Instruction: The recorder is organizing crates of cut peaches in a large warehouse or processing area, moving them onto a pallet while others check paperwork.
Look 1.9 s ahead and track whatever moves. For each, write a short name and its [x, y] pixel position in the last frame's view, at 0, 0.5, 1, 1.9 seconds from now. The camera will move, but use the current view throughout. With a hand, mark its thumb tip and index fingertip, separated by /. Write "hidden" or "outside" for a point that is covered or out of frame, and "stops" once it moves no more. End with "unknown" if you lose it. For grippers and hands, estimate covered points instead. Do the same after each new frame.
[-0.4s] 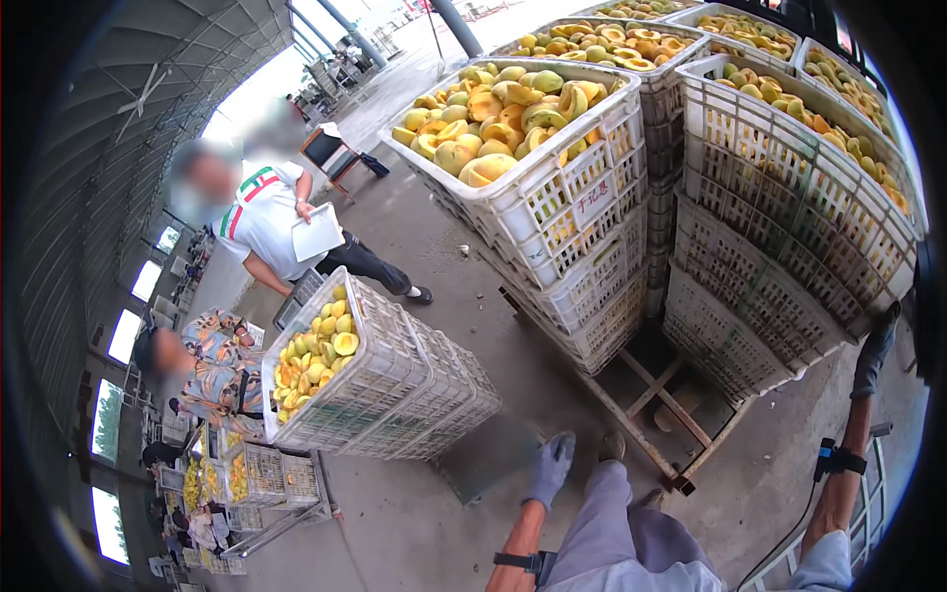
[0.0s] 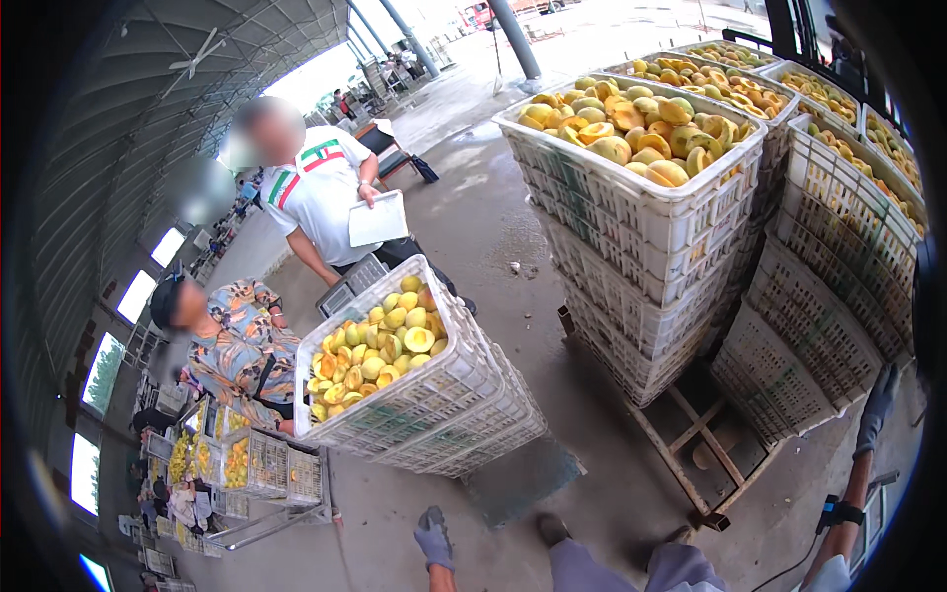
white plastic crate of halved peaches: [377, 351] [401, 358] [403, 377] [420, 398]
left hand: [432, 510]/[436, 507] [313, 428]/[308, 417] [310, 458]/[307, 445] [320, 396]/[320, 398]
right hand: [885, 372]/[894, 362] [454, 300]/[469, 294] [443, 307]/[442, 296] [431, 317]/[437, 327]

